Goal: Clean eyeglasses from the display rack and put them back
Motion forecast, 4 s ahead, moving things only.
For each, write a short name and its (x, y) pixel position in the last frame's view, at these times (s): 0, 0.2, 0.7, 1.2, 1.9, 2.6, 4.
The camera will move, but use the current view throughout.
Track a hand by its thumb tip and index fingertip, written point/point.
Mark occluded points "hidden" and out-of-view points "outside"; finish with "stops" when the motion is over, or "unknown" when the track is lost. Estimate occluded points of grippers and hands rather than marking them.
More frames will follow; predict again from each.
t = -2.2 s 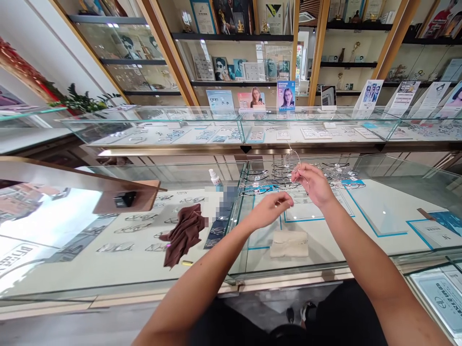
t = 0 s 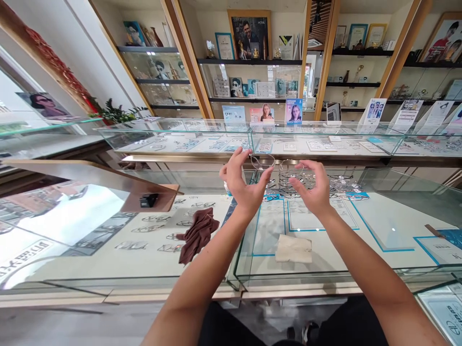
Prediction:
thin metal-frame eyeglasses: (276, 163) (278, 145) (285, 140) (281, 141) (320, 181) (319, 204) (281, 142)
left hand: (271, 166)/(251, 151) (270, 150)/(248, 134) (272, 151)/(254, 130) (269, 151)/(253, 127) (307, 190)/(303, 164) (309, 206)/(308, 181) (272, 154)/(256, 127)
right hand: (288, 178)/(296, 163) (292, 159)/(300, 143) (305, 153)/(309, 134) (302, 153)/(306, 134) (287, 160)/(281, 157) (286, 166)/(292, 171) (307, 149)/(305, 131)

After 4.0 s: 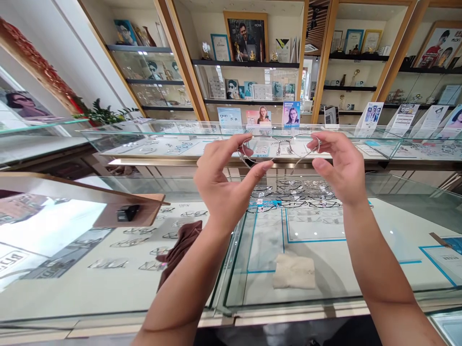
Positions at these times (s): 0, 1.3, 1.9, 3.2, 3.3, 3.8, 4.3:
thin metal-frame eyeglasses: (282, 149) (279, 147) (284, 146) (273, 144) (273, 145) (274, 148) (276, 149)
left hand: (270, 163)/(252, 131) (267, 155)/(252, 131) (269, 155)/(251, 128) (261, 157)/(224, 131) (261, 157)/(222, 131) (265, 159)/(227, 132) (266, 159)/(231, 131)
right hand: (312, 157)/(308, 136) (301, 157)/(303, 136) (304, 157)/(307, 134) (303, 156)/(303, 134) (314, 150)/(304, 136) (318, 146)/(305, 141) (317, 147)/(306, 141)

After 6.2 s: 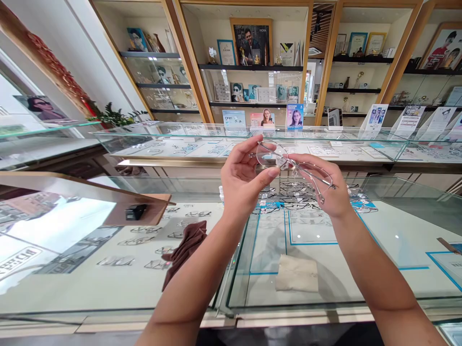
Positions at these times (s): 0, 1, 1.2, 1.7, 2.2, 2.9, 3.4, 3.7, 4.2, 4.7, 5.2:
thin metal-frame eyeglasses: (290, 165) (291, 187) (286, 186) (284, 175) (271, 186) (257, 185) (261, 186) stops
white display case drawer: (328, 318) (328, 318) (328, 318) (328, 318) (328, 318) (328, 318) (328, 318) (328, 318) (328, 318) (331, 315) (318, 309)
left hand: (276, 173)/(261, 137) (282, 171)/(291, 169) (284, 177)/(286, 181) (271, 192)/(274, 184) (241, 201)/(244, 190) (241, 200)/(248, 193) (242, 200)/(253, 193) (246, 198)/(250, 195) (251, 211)/(252, 191) (257, 212)/(257, 194) (257, 213)/(255, 197)
right hand: (297, 165)/(283, 158) (286, 180)/(277, 169) (284, 181)/(276, 178) (282, 185)/(286, 183) (282, 185)/(285, 185) (267, 184)/(269, 184) (269, 180)/(268, 183) (268, 178)/(269, 181) (307, 214)/(307, 217) (413, 320)/(411, 318) (351, 300)/(358, 311)

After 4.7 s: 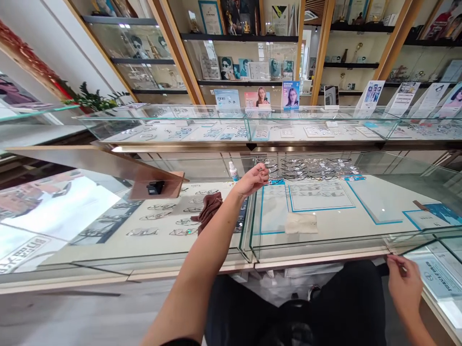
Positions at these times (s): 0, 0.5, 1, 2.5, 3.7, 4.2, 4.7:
brown cleaning cloth: (208, 209) (208, 209) (208, 209) (208, 209) (208, 209) (198, 214) (216, 208)
white display case drawer: (325, 259) (314, 260) (312, 277) (322, 287) stops
left hand: (262, 184)/(261, 169) (262, 185)/(259, 173) (262, 188)/(260, 176) (279, 196)/(273, 199) (259, 169)/(257, 172) (234, 194)/(225, 186) (215, 215)/(219, 207)
right hand: (384, 256)/(384, 256) (340, 252)/(345, 259) (350, 273)/(352, 280) (348, 180)/(345, 180) (356, 186)/(355, 186) (301, 238)/(297, 232) (296, 280)/(297, 279)

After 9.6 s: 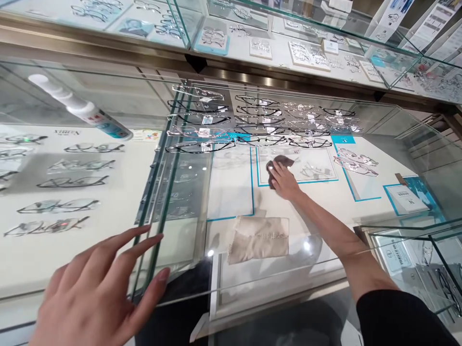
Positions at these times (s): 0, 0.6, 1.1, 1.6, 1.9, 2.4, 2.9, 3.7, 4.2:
brown cleaning cloth: (279, 168) (303, 190) (342, 196) (278, 194) (234, 193) (222, 160) (236, 172) (234, 177) (239, 197)
left hand: (160, 264)/(161, 242) (171, 260)/(164, 235) unknown
right hand: (275, 176)/(272, 163) (291, 200)/(292, 186) (327, 200)/(332, 188) unknown

